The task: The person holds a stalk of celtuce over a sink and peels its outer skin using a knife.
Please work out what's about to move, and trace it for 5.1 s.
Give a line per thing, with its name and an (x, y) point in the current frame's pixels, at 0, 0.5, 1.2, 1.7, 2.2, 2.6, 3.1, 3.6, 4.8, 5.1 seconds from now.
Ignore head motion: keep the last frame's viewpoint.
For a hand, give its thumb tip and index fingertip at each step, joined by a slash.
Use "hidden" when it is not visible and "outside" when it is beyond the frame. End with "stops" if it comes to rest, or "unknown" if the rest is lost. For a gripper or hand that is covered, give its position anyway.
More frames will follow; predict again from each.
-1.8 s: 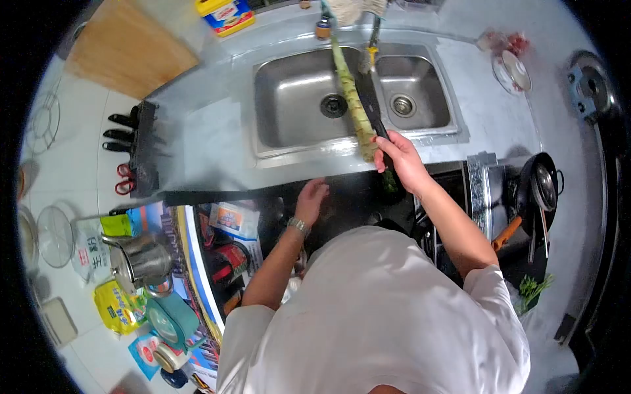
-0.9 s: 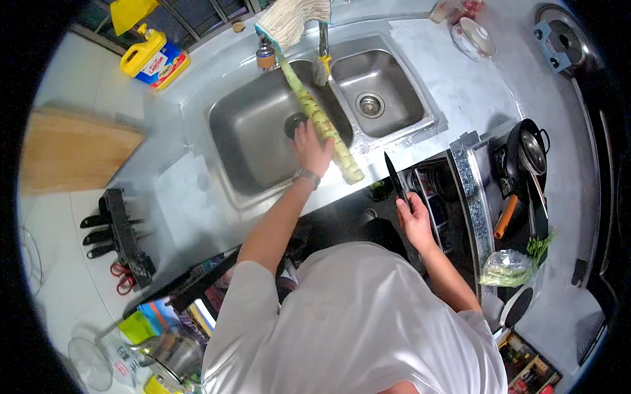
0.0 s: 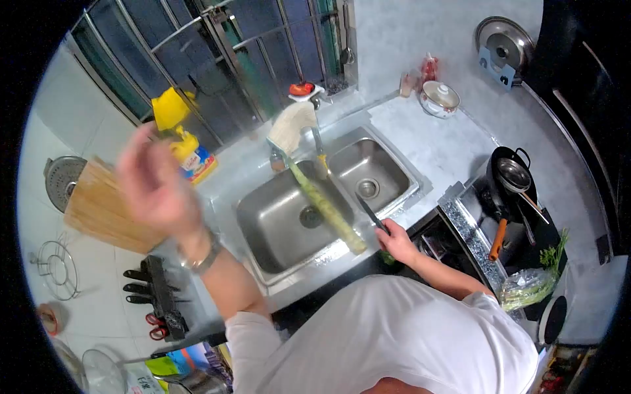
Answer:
green celtuce stalk: (324, 208) (325, 209) (293, 220) (276, 228) (274, 229) (275, 232) (271, 238) stops
black kitchen knife: (376, 220) (398, 239) (374, 230) (344, 230) (355, 221) (283, 234) (293, 253) (286, 260) stops
left hand: (161, 149)/(144, 133) (332, 214)/(323, 215) (296, 218)/(306, 224) (269, 221)/(282, 221) (271, 225)/(280, 225) (277, 234)/(282, 231) (282, 248)/(281, 248) (279, 252)/(274, 252) stops
right hand: (376, 229)/(378, 231) (395, 248)/(394, 249) (374, 239)/(373, 241) (344, 240)/(346, 237) (352, 229)/(351, 224) (299, 239)/(286, 218) (310, 218)/(309, 211) (312, 216)/(309, 214) stops

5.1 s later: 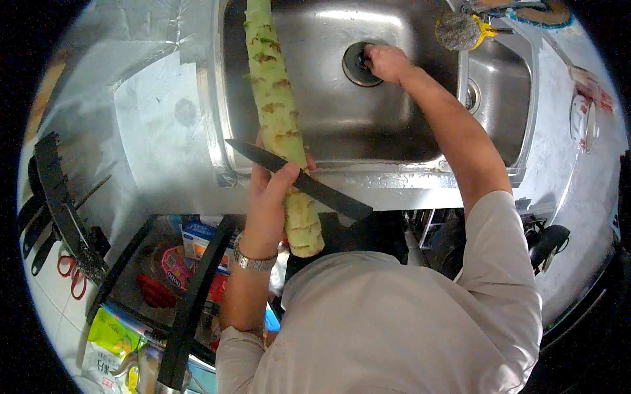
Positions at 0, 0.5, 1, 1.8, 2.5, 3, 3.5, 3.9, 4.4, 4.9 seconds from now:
green celtuce stalk: (279, 118) (278, 119) (280, 118) (283, 113) (337, 141) (355, 155) (383, 126) (382, 116) (382, 109) (386, 107)
black kitchen knife: (300, 179) (299, 179) (300, 180) (308, 176) (349, 193) (461, 245) (429, 298) (428, 292) (438, 277) (437, 267)
left hand: (295, 164)/(279, 132) (294, 164)/(278, 131) (296, 165)/(282, 133) (302, 162)/(289, 138) (360, 190)/(342, 162) (353, 171)/(377, 168) (371, 110)/(404, 117) (366, 103)/(401, 107) (373, 84)/(401, 104) (380, 78)/(405, 104)
right hand: (372, 63)/(370, 55) (373, 62)/(371, 55) (371, 63)/(372, 55) (385, 62)/(388, 57) (371, 226)/(375, 205) (457, 246)/(462, 222) (444, 303)/(457, 296) (447, 297)/(457, 291) (453, 289)/(472, 273) (461, 272)/(475, 258)

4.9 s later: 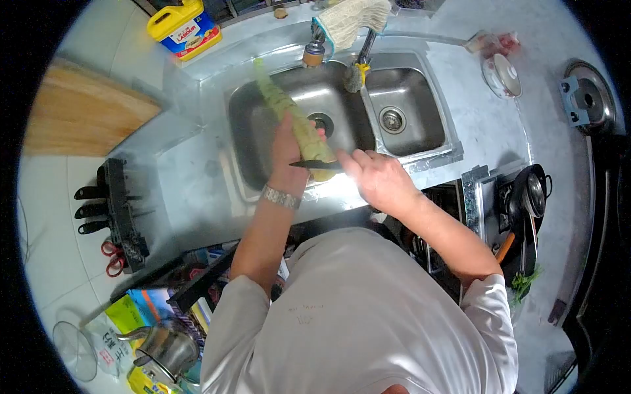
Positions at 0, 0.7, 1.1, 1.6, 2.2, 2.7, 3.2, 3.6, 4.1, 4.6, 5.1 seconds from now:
green celtuce stalk: (295, 121) (293, 121) (294, 125) (291, 130) (282, 134) (287, 133) (296, 129) stops
black kitchen knife: (333, 165) (328, 162) (324, 168) (355, 142) (358, 129) (357, 174) (334, 187) (333, 183) (326, 177) (325, 167) (321, 166)
left hand: (285, 110)/(305, 119) (283, 112)/(298, 117) (283, 118)/(297, 120) (283, 123)/(295, 127) (272, 136)/(299, 143) (280, 131)/(299, 133) (286, 122)/(305, 127) (285, 121)/(303, 128) (279, 120)/(296, 126) (281, 118)/(299, 123) (286, 119)/(303, 127)
right hand: (359, 172)/(347, 150) (354, 173)/(344, 152) (349, 183)/(331, 147) (349, 151)/(346, 122) (354, 136)/(352, 116) (354, 179)/(354, 171) (356, 199)/(347, 178) (356, 195)/(345, 174) (348, 186)/(345, 177) (342, 179)/(340, 171) (338, 175)/(337, 166)

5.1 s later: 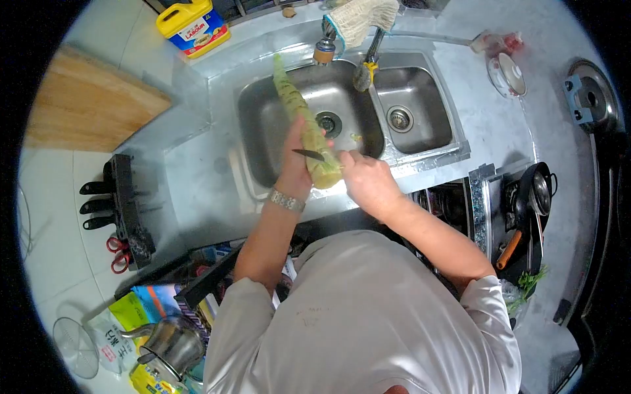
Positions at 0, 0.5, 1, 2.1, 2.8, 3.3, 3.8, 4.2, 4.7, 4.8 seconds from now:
black kitchen knife: (333, 161) (332, 162) (332, 155) (331, 144) (361, 138) (340, 186) (340, 180) (340, 168) (332, 150) (331, 156)
left hand: (299, 115)/(314, 123) (293, 116)/(309, 121) (296, 115)/(314, 121) (294, 114)/(310, 118) (289, 124)/(310, 132) (295, 121)/(307, 125) stops
right hand: (350, 170)/(349, 161) (352, 167)/(348, 160) (346, 166)/(339, 151) (332, 154)/(320, 128) (362, 145)/(358, 134) (357, 193)/(352, 181) (362, 192)/(353, 175) (361, 178)/(355, 165) (349, 164)/(342, 152) (347, 163)/(340, 150)

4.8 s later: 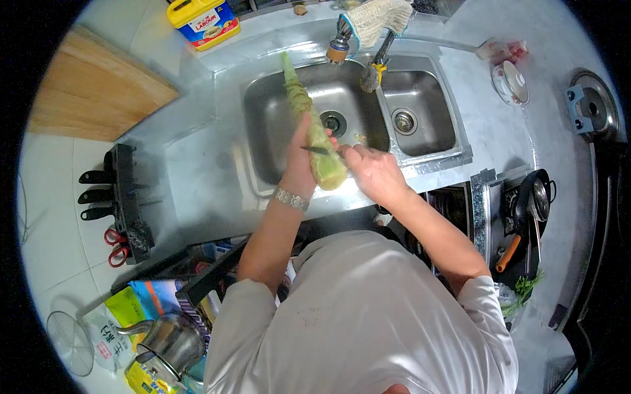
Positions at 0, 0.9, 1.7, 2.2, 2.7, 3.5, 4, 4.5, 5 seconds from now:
green celtuce stalk: (310, 123) (305, 123) (294, 127) (304, 123) (302, 124) (296, 122) (308, 125) (304, 125) (298, 128)
black kitchen knife: (340, 154) (332, 150) (366, 136) (348, 182) (347, 179) (338, 161) (335, 154) (329, 153) (366, 122)
left hand: (304, 114)/(321, 124) (297, 116)/(315, 123) (296, 125)/(308, 132) (307, 117)/(315, 125) (303, 117)/(312, 125) (293, 113)/(306, 124) (293, 122)/(317, 128) (288, 122)/(311, 124) (289, 129)/(311, 135)
right hand: (356, 162)/(349, 148) (346, 163)/(322, 137) (362, 138)/(357, 145) (367, 191)/(361, 179) (369, 189)/(360, 173) (354, 166)/(354, 163) (354, 161)/(351, 155) (343, 159)/(322, 138) (364, 122)/(362, 111)

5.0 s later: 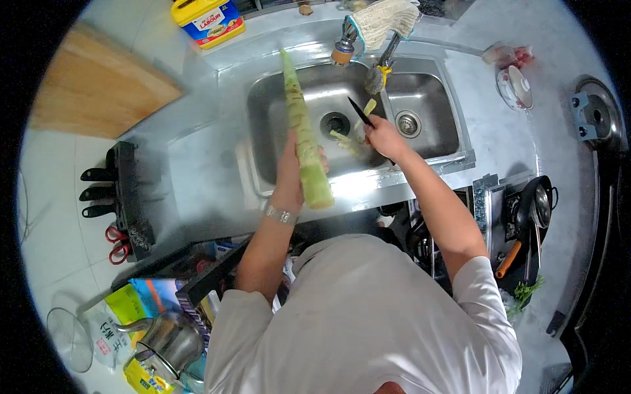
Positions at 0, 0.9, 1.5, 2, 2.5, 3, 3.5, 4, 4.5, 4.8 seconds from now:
green celtuce stalk: (301, 130) (309, 125) (301, 123) (294, 121) (298, 119) (297, 118) (296, 118) (297, 117) (292, 117) (290, 117)
black kitchen knife: (370, 125) (389, 158) (339, 170) (329, 176) (333, 170) (337, 163) (328, 150) (320, 140) (310, 133) (309, 132)
left hand: (292, 131)/(314, 138) (302, 130)/(319, 132) (288, 126)/(313, 130) (281, 123)/(306, 126) (284, 118)/(311, 122) (282, 120)/(308, 123) (280, 124)/(305, 124) (284, 122)/(309, 121) (277, 121)/(299, 120) (273, 121)/(298, 120)
right hand: (367, 125)/(366, 113) (389, 166)/(381, 169) (349, 174)/(354, 170) (346, 181)/(340, 169) (352, 177)/(346, 166) (356, 170)/(352, 162) (346, 159)/(341, 149) (336, 143)/(332, 136) (323, 138)/(324, 132) (319, 139)/(322, 129)

